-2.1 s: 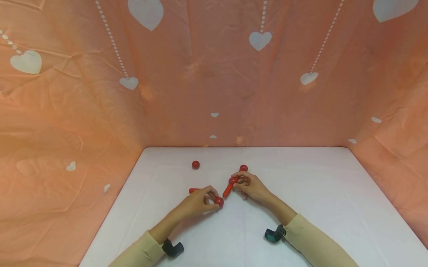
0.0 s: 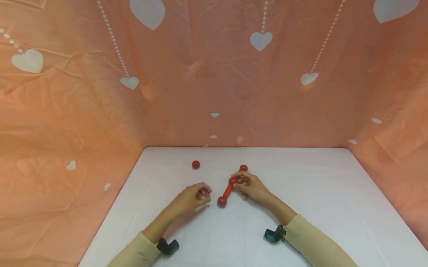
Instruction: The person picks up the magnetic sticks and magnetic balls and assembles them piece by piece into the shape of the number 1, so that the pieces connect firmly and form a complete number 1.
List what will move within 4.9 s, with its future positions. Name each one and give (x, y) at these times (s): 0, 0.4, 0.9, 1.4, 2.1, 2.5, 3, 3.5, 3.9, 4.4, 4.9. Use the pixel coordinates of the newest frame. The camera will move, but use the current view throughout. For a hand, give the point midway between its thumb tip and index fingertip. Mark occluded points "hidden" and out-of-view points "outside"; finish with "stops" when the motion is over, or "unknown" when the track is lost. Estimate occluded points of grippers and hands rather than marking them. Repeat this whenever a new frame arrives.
red magnetic stick: (195, 191) (195, 191) (195, 191) (196, 191) (197, 191) (197, 191) (198, 193) (201, 195) (206, 201) (212, 208) (216, 212)
left hand: (208, 197) (202, 193) (197, 190) (195, 191) (195, 193) (195, 194) (196, 195) (200, 199) (204, 205) (211, 211) (214, 215)

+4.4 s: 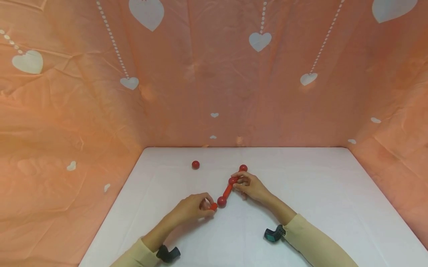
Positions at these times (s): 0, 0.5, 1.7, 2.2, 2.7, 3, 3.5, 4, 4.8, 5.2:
left hand: (211, 211) (215, 215) (215, 213) (213, 209) (203, 194) (198, 185) (194, 174) (190, 168) (192, 164) (193, 164)

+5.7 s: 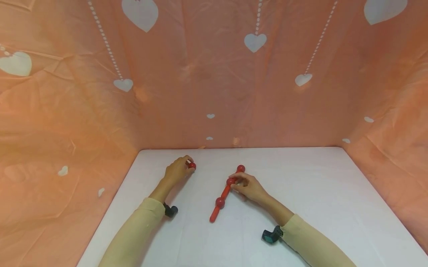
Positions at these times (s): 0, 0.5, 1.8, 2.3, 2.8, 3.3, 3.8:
red magnetic ball: (192, 167) (192, 168) (197, 177) (196, 184) (199, 192) (199, 200) (200, 210)
left hand: (191, 166) (190, 167) (195, 177) (195, 185) (198, 193) (197, 202) (198, 212)
right hand: (227, 183) (228, 183) (230, 185) (230, 185) (227, 189) (217, 204) (215, 212)

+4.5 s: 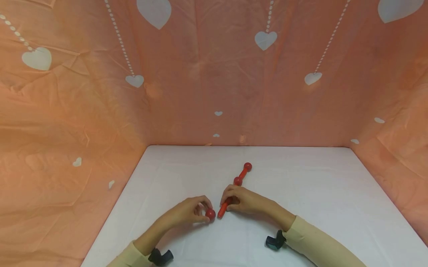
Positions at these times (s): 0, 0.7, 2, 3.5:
red magnetic stick: (222, 211) (222, 211) (223, 210) (234, 208)
red magnetic ball: (211, 214) (214, 219) (217, 221) (232, 221)
left hand: (207, 216) (212, 222) (213, 223) (228, 222)
right hand: (221, 208) (221, 209) (228, 197) (233, 198)

